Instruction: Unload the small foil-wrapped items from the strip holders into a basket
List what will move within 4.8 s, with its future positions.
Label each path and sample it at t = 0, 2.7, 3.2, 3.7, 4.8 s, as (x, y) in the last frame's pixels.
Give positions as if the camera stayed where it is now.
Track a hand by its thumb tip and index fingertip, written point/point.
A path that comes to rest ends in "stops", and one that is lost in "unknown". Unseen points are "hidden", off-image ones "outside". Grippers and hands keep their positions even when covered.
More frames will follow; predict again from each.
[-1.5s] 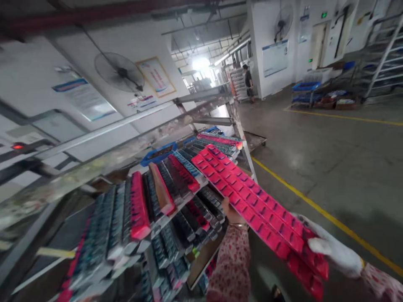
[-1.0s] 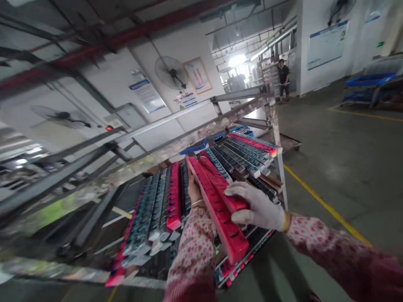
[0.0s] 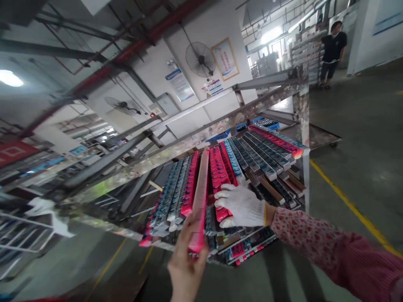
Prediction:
light blue and pink strip holders: hidden hidden (239, 248) (237, 250) (239, 258)
right hand: (222, 228)/(217, 206) outside (258, 254)/(261, 247) (247, 251)/(251, 235) (254, 264)/(258, 246)

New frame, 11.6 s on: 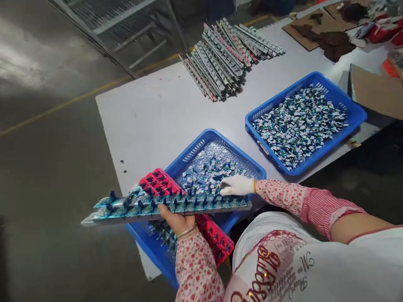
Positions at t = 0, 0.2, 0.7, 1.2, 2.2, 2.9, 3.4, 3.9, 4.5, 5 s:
pair of teal strip holders: (170, 207) (174, 207) (167, 213) (167, 215) (171, 212) (173, 216) (170, 210) (161, 215) (158, 222) (166, 217)
left hand: (159, 203)/(168, 190) (159, 203)/(168, 190) (156, 209)/(164, 191) (146, 214)/(156, 194) (152, 211)/(164, 191) (156, 213)/(166, 195) (166, 204)/(171, 201) (165, 204)/(170, 204) (157, 212)/(160, 210) (161, 211)/(167, 198)
right hand: (221, 192)/(222, 188) (217, 190)/(220, 193) (230, 189)/(232, 189) (225, 187)/(231, 190) (217, 191)/(219, 195) (220, 174)/(223, 177) (211, 210)/(217, 203) (220, 169)/(218, 174) (222, 209)/(224, 205) (213, 165)/(215, 165)

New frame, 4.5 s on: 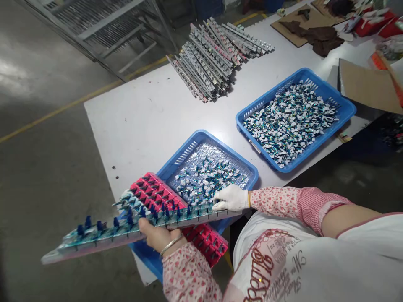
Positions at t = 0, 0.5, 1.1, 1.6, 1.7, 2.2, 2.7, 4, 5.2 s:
pair of teal strip holders: (146, 226) (153, 221) (170, 207) (178, 203) (179, 204) (188, 201) (196, 200) hidden (206, 194)
left hand: (144, 217)/(149, 215) (147, 216)/(154, 202) (171, 202)/(179, 199) (172, 200)/(180, 193) (172, 200)/(179, 191) (180, 198)/(187, 188) (179, 203)/(191, 189) unknown
right hand: (212, 210)/(216, 205) (203, 165)/(206, 165) (189, 203)/(197, 201) (194, 179)/(196, 181) (199, 166)/(202, 170) (184, 186)/(193, 190) (191, 165)/(200, 166) (194, 158)/(196, 163) (180, 170)/(187, 171)

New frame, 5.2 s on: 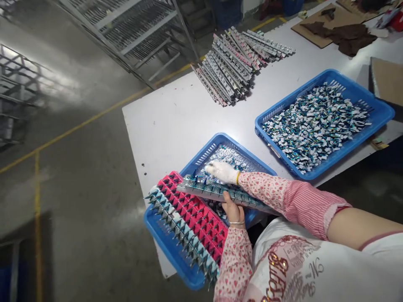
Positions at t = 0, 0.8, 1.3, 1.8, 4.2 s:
pair of teal strip holders: (227, 195) (224, 193) (228, 195) (229, 179) (236, 169)
pair of pink strip holders: (200, 218) (200, 218) (200, 218) (200, 218) (136, 274)
left hand: (224, 191)/(225, 186) (227, 190)/(226, 186) (223, 191)/(223, 187) (209, 186)/(209, 181) (162, 261)/(165, 239)
right hand: (205, 170)/(209, 171) (193, 172)/(199, 173) (219, 156)/(221, 153) (243, 195)/(239, 170) (193, 235)/(197, 232)

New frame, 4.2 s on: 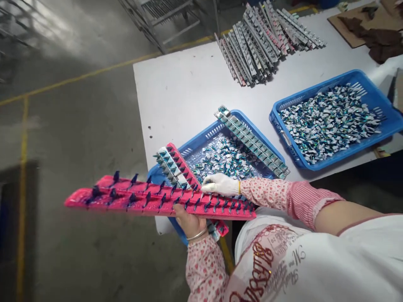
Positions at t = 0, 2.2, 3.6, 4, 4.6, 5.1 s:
pair of pink strip holders: (161, 200) (141, 238) (150, 233) (151, 228) (170, 218) (169, 216)
left hand: (175, 205)/(174, 191) (137, 244)/(157, 213) (146, 228)/(154, 206) (144, 225)/(157, 205) (168, 212)/(170, 199) (169, 210)/(174, 198)
right hand: (202, 194)/(204, 193) (221, 179)/(223, 179) (225, 181)/(227, 186) (220, 184)/(222, 188) (218, 174)/(223, 174) (213, 188)/(216, 188)

